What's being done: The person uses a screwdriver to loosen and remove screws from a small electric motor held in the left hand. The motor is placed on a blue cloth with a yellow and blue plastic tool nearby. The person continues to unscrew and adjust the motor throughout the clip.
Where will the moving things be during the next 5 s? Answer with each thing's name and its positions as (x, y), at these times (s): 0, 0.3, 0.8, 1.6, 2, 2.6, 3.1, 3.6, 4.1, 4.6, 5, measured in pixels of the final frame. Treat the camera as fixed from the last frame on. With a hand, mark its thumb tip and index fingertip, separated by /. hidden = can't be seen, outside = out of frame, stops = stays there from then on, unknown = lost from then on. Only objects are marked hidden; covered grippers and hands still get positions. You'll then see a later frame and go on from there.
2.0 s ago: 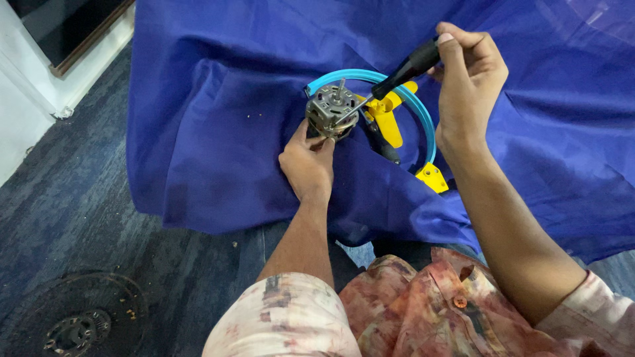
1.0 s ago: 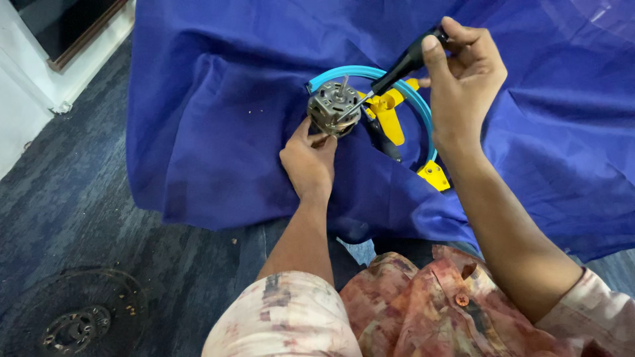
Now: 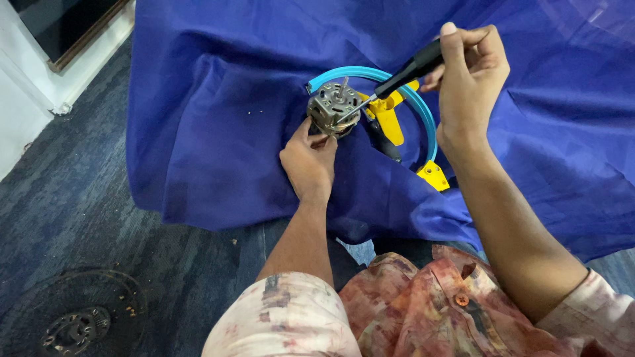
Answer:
right hand: (449, 23)/(451, 38) (437, 27)/(444, 40) (448, 27)/(447, 35) (437, 28)/(441, 37) (438, 30)/(445, 37) (437, 42)/(436, 39) (430, 33)/(440, 40) (425, 32)/(440, 35) (439, 27)/(439, 35) (436, 30)/(436, 29) (440, 22)/(439, 34)

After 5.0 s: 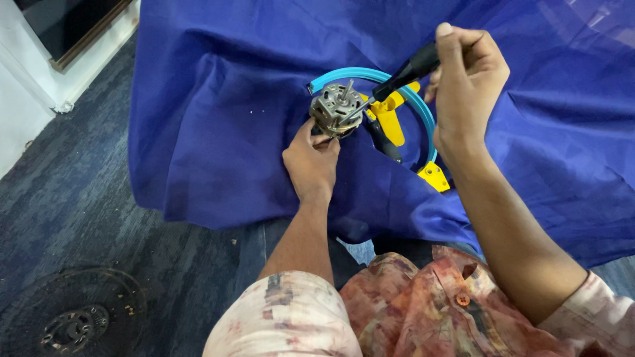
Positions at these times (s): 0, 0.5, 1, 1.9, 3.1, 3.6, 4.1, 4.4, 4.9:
right hand: (442, 24)/(441, 36) (439, 28)/(437, 31) (436, 39)/(435, 36) (436, 30)/(436, 36) (421, 30)/(432, 30) (424, 34)/(429, 19) (435, 33)/(436, 28) (441, 35)/(438, 28) (444, 36)/(441, 28)

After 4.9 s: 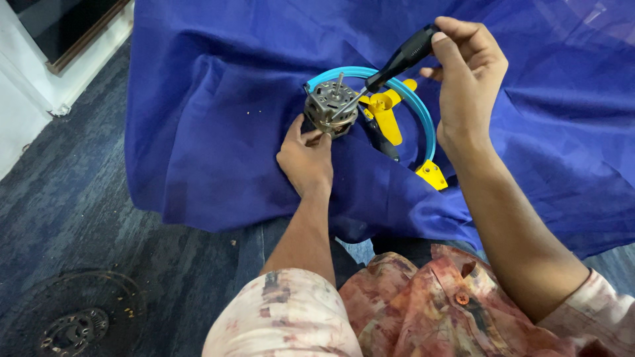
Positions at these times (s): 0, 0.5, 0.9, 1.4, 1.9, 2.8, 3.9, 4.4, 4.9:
left hand: (326, 135)/(300, 115) (326, 134)/(309, 115) (329, 136)/(312, 117) (330, 134)/(309, 115) (330, 132)/(313, 118) (330, 132)/(304, 118) (328, 132)/(308, 122) (322, 134)/(313, 120) (325, 133)/(315, 121)
right hand: (440, 34)/(437, 26) (437, 35)/(435, 23) (437, 31)/(442, 18) (436, 30)/(437, 21) (436, 33)/(444, 15) (432, 26)/(434, 19) (434, 28)/(443, 14) (427, 38)/(435, 19) (431, 38)/(439, 28)

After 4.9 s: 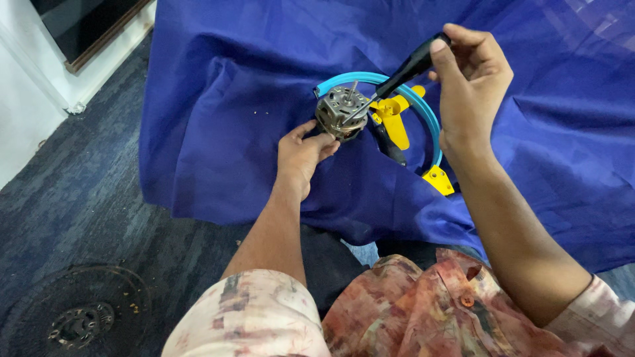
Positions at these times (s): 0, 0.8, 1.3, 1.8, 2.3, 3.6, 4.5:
black-handled screwdriver: (399, 76) (399, 77) (397, 76) (362, 158) (349, 164) (402, 82) (398, 80)
right hand: (437, 44)/(445, 33) (442, 35)/(444, 40) (443, 29)/(439, 31) (371, 113)/(368, 94) (363, 177)/(354, 157) (422, 50)/(462, 33) (426, 45)/(447, 36)

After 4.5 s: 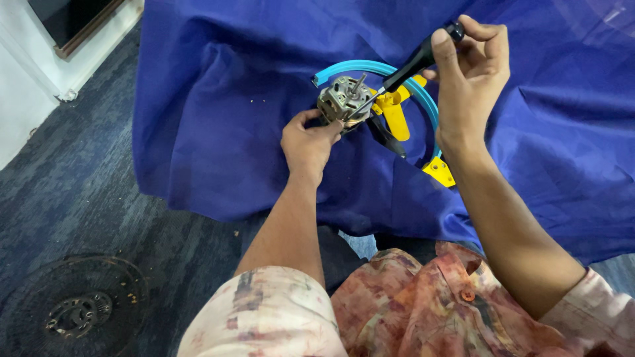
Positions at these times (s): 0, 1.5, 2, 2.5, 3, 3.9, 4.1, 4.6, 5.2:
right hand: (438, 34)/(460, 23) (456, 24)/(462, 31) (458, 28)/(457, 36) (446, 30)/(452, 32) (443, 28)/(455, 33) (449, 28)/(451, 29) (448, 32)/(450, 30) (440, 26)/(449, 26) (460, 30)/(456, 35)

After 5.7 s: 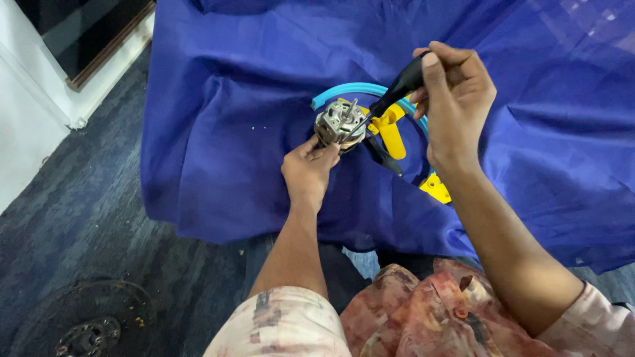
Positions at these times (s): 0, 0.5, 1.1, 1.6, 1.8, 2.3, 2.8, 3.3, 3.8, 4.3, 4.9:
black-handled screwdriver: (391, 96) (394, 97) (373, 88) (382, 93) (384, 97) (386, 92) stops
right hand: (428, 62)/(431, 59) (425, 56)/(434, 62) (397, 36)/(400, 39) (418, 45)/(418, 44) (411, 46)/(421, 49) (405, 45)/(419, 46) (403, 51)/(425, 53) (413, 47)/(428, 53) (407, 48)/(424, 53) (412, 47)/(416, 40) (413, 48)/(419, 40)

